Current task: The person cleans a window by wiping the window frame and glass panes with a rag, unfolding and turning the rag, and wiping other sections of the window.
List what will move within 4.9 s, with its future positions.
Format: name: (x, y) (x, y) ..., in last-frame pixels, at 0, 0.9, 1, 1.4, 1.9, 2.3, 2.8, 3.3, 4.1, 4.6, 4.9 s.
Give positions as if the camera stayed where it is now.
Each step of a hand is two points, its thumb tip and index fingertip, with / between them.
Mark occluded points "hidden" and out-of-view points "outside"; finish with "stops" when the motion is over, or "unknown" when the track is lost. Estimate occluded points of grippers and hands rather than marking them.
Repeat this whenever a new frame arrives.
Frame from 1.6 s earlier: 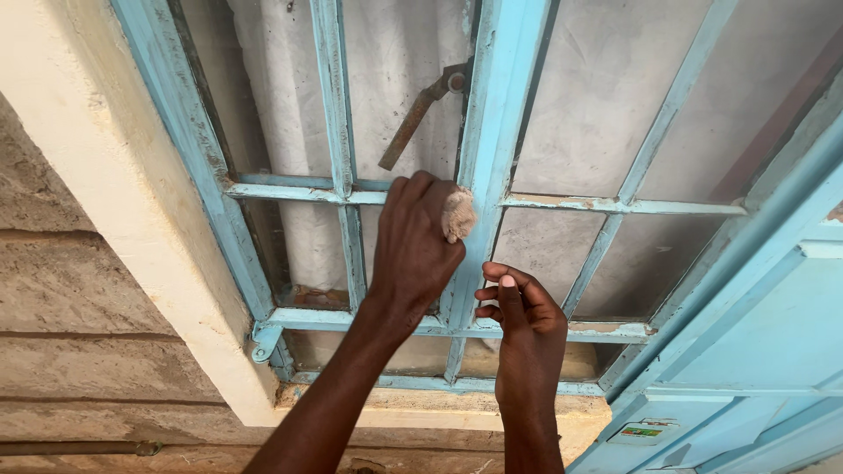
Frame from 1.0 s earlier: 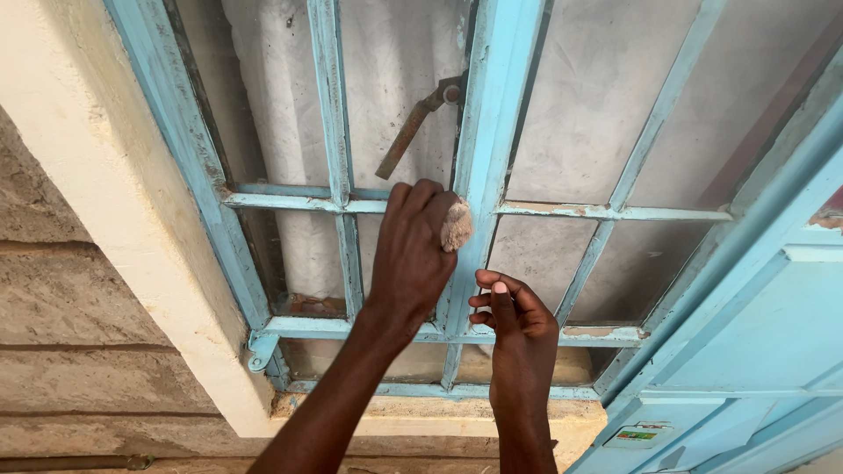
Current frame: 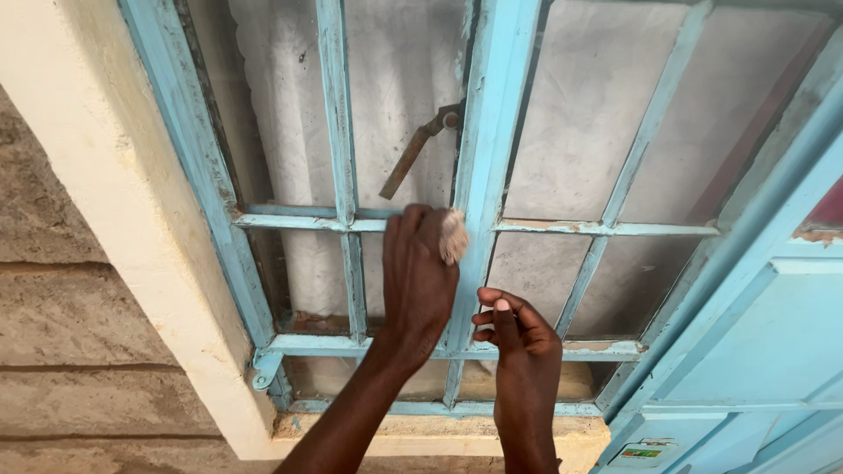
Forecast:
small beige rag: (453, 237) (466, 194) (471, 224) (494, 279) (519, 152) (507, 196) (507, 169) (511, 157) (486, 265) (477, 252) (468, 278)
left hand: (450, 245)/(446, 218) (457, 204)/(461, 154) (467, 225)/(462, 170) (499, 304)/(486, 236) (478, 253)/(464, 221) (466, 247)/(473, 269) (458, 247)/(467, 266) (461, 246)/(467, 268) (454, 275)/(454, 299) (447, 282)/(449, 305) (444, 290)/(449, 308)
right hand: (502, 300)/(481, 292) (501, 307)/(484, 303) (505, 305)/(483, 300) (485, 285)/(489, 256) (509, 149)/(521, 129) (497, 194)/(506, 170) (503, 170)/(509, 151) (504, 157)/(511, 139) (480, 267)/(487, 250) (470, 258)/(477, 238) (461, 282)/(468, 260)

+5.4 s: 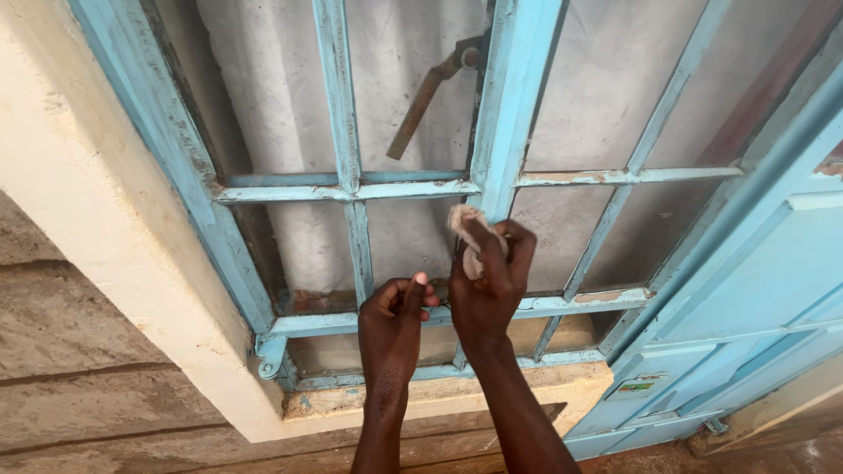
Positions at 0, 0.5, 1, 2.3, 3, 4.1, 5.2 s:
small beige rag: (469, 234) (456, 291) (492, 287) (508, 267) (492, 309) (458, 241) (414, 330)
left hand: (426, 276)/(434, 289) (424, 289)/(428, 296) (432, 295)/(439, 305) (435, 296)/(439, 309) (437, 295)/(436, 314) (416, 311)/(427, 322) (375, 317)/(398, 335)
right hand: (462, 250)/(468, 220) (455, 300)/(453, 276) (486, 289)/(490, 267) (495, 266)/(503, 255) (483, 310)/(490, 299) (457, 254)/(460, 230) (417, 328)/(417, 312)

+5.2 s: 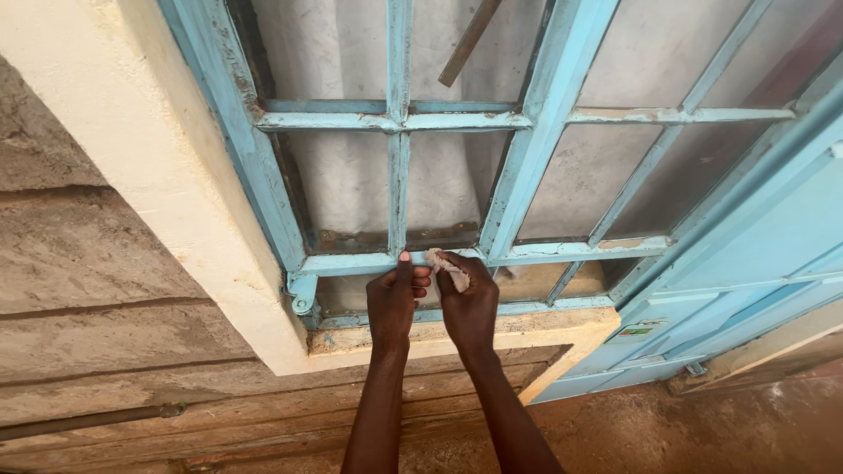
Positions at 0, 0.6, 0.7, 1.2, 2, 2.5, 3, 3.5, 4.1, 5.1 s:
small beige rag: (448, 267) (423, 274) (421, 244) (409, 260) (458, 254) (417, 270) (422, 260) (343, 270) (372, 240) (335, 261)
left hand: (407, 255)/(428, 274) (398, 262)/(416, 281) (394, 260)/(412, 283) (386, 263)/(404, 279) (386, 265)/(407, 278) (387, 262)/(407, 275) (375, 282)/(396, 289) (343, 272)/(343, 256) (366, 256)/(375, 233) (332, 268)/(349, 254)
right hand: (452, 265)/(452, 250) (426, 268)/(426, 253) (413, 250)/(412, 232) (401, 270)/(402, 245) (455, 252)/(456, 240) (409, 272)/(411, 258) (434, 279)/(414, 240) (365, 341)/(374, 262) (437, 293)/(430, 274) (438, 281)/(425, 281)

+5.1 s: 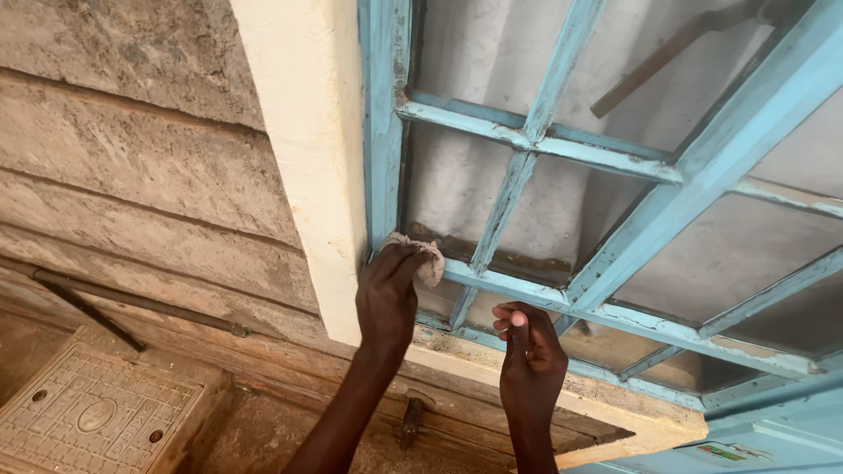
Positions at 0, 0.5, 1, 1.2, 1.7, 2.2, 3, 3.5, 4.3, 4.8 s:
small beige rag: (421, 258) (450, 270) (501, 295) (509, 293) (545, 310) (564, 359) (612, 345) (661, 348) (639, 331) (657, 335)
left hand: (416, 263)/(436, 256) (434, 301)/(458, 271) (475, 324)/(495, 289) (495, 311)/(507, 285) (526, 328)/(545, 307) (549, 344)/(556, 343) (489, 315)/(504, 331) (543, 328)/(553, 345) (575, 316)/(587, 338) (559, 292)/(579, 331)
right hand: (517, 313)/(502, 308) (548, 322)/(525, 317) (573, 333)/(549, 329) (600, 342)/(572, 338) (650, 371)/(614, 367) (554, 360)/(568, 332) (614, 340)/(628, 335) (647, 342)/(667, 336) (631, 347)/(648, 322) (624, 341)/(640, 316)

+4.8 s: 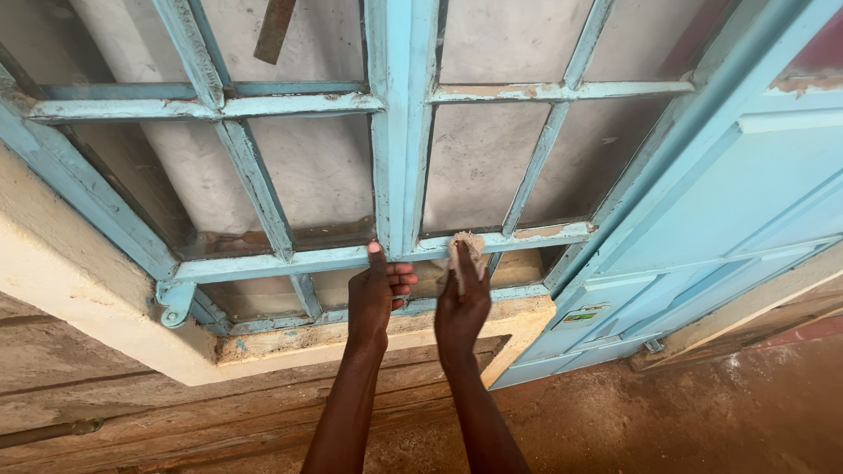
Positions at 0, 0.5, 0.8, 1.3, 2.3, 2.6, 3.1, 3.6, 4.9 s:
small beige rag: (465, 254) (438, 263) (419, 242) (406, 248) (427, 160) (436, 155) (392, 220) (384, 247) (285, 230)
left hand: (373, 248)/(409, 276) (372, 249)/(409, 276) (373, 249)/(405, 283) (377, 250)/(404, 269) (374, 248)/(402, 277) (372, 246)/(402, 273) (374, 249)/(400, 277) (355, 273)/(376, 283) (247, 280)/(275, 293)
right hand: (442, 271)/(446, 243) (429, 260)/(433, 236) (403, 255)/(418, 227) (401, 249)/(417, 219) (408, 200)/(412, 165) (426, 193)/(423, 152) (395, 239)/(382, 221) (385, 272)/(370, 251) (300, 254)/(272, 230)

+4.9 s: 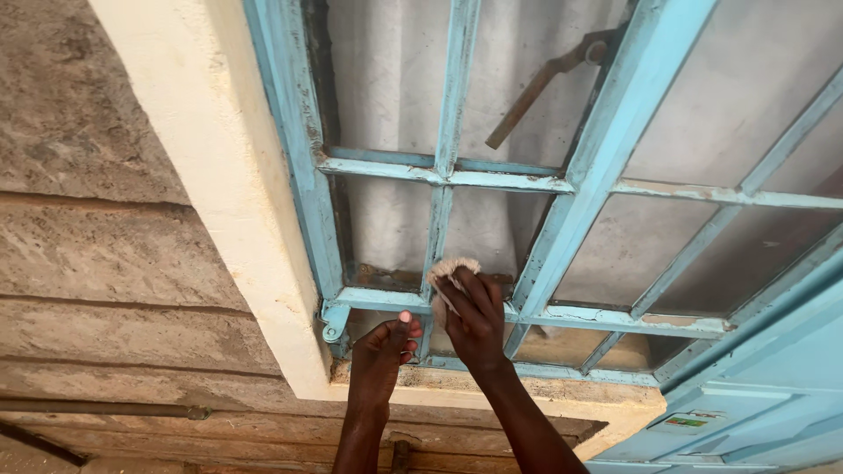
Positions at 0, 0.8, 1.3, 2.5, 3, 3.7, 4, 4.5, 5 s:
small beige rag: (452, 275) (392, 280) (334, 247) (326, 307) (319, 327) (335, 337) (347, 354) (328, 320) (329, 313)
left hand: (405, 312)/(418, 328) (359, 301)/(395, 321) (322, 306)/(344, 307) (313, 335)/(319, 334) (315, 341)/(342, 362) (338, 344)/(351, 343) (333, 349)/(347, 351) (330, 340)/(342, 347) (328, 335)/(343, 344)
right hand: (456, 297)/(446, 273) (399, 300)/(385, 286) (357, 264)/(333, 233) (336, 329)/(324, 301) (336, 351)/(328, 318) (340, 329)/(321, 311) (345, 340)/(333, 327) (342, 338)/(328, 312) (337, 338)/(322, 311)

